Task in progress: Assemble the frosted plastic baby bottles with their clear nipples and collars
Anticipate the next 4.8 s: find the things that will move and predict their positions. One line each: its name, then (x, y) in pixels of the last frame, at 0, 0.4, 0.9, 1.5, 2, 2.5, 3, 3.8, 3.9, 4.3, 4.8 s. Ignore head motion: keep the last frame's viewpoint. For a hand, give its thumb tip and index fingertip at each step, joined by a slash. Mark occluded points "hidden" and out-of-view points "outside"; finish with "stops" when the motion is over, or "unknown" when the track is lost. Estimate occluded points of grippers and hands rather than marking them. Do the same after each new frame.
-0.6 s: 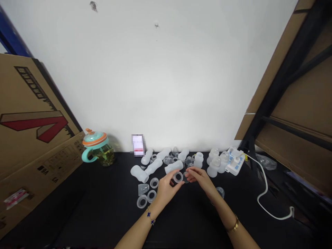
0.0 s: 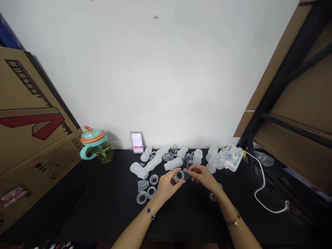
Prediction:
translucent screw collar ring: (179, 176) (178, 176) (178, 176) (177, 174) (177, 173) (173, 170) (173, 170) (173, 171) (173, 171) (174, 170) (176, 175)
clear silicone nipple: (213, 197) (213, 197) (211, 197) (185, 173) (183, 173) (183, 171) (183, 171) (186, 171) (186, 170) (184, 171) (181, 173)
left hand: (183, 180)/(181, 169) (182, 181)/(181, 170) (182, 180)/(181, 170) (182, 178)/(179, 168) (181, 178)/(180, 169) (179, 173)/(176, 166) (179, 173)/(176, 166) (179, 174)/(176, 166) (179, 174)/(176, 166) (179, 173)/(176, 166) (180, 177)/(179, 168)
right hand: (188, 172)/(188, 173) (211, 192)/(209, 188) (210, 196)/(211, 196) (186, 171)/(187, 172) (184, 172)/(181, 169) (186, 170)/(184, 168) (186, 176)/(184, 167) (187, 166)/(183, 169) (187, 167)/(184, 169) (187, 168)/(184, 167) (184, 173)/(183, 170)

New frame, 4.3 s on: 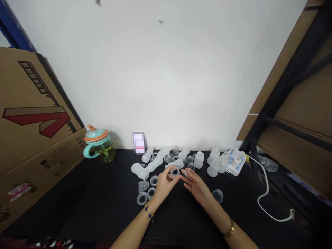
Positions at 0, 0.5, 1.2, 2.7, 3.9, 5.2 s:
translucent screw collar ring: (175, 172) (177, 177) (178, 178) (174, 169) (178, 172) (180, 177)
clear silicone nipple: (185, 173) (182, 175) (180, 177) (191, 171) (183, 173) (180, 177)
left hand: (180, 175)/(177, 168) (180, 179)/(180, 170) (182, 180)/(182, 170) (172, 167)/(176, 167) (180, 177)/(177, 168) (180, 180)/(182, 170)
right hand: (188, 171)/(186, 169) (185, 175)/(184, 172) (183, 177)/(181, 175) (192, 168)/(191, 169) (185, 173)/(184, 171) (188, 169)/(180, 172)

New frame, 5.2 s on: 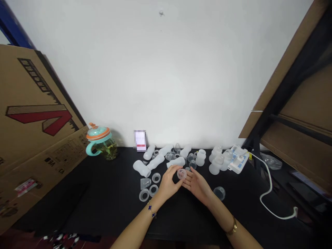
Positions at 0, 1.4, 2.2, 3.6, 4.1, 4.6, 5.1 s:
left hand: (182, 178)/(184, 167) (181, 174)/(183, 174) stops
right hand: (189, 167)/(181, 170) (186, 173)/(182, 169) stops

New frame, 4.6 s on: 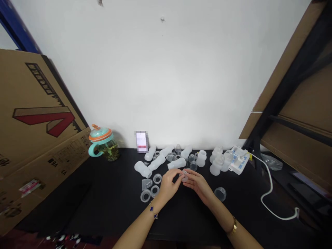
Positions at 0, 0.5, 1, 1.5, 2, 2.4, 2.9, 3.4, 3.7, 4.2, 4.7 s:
translucent screw collar ring: (185, 177) (184, 177) (182, 176) (183, 175) (184, 173) (182, 171) (182, 171) (183, 173) (184, 174) (182, 172) (182, 171)
left hand: (182, 175)/(184, 175) (182, 173)/(183, 173) (180, 169)/(179, 171) (178, 168)/(177, 163) (185, 175)/(183, 169) (183, 172)/(181, 168) (182, 172)/(181, 168) (183, 176)/(181, 172) (183, 176)/(182, 173) (181, 170)/(181, 169) (184, 174)/(181, 169)

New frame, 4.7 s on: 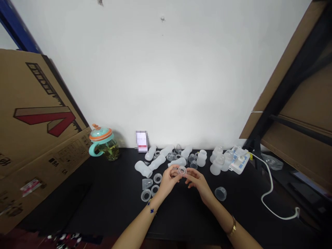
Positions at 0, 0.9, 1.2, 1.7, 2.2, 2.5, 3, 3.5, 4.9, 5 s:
right hand: (185, 175)/(184, 171) (188, 172)/(186, 171) (188, 171)/(186, 171) (188, 172)/(185, 172) (188, 171)/(185, 171) (188, 171)/(185, 171) (189, 169)/(184, 171) (182, 172)/(180, 170) stops

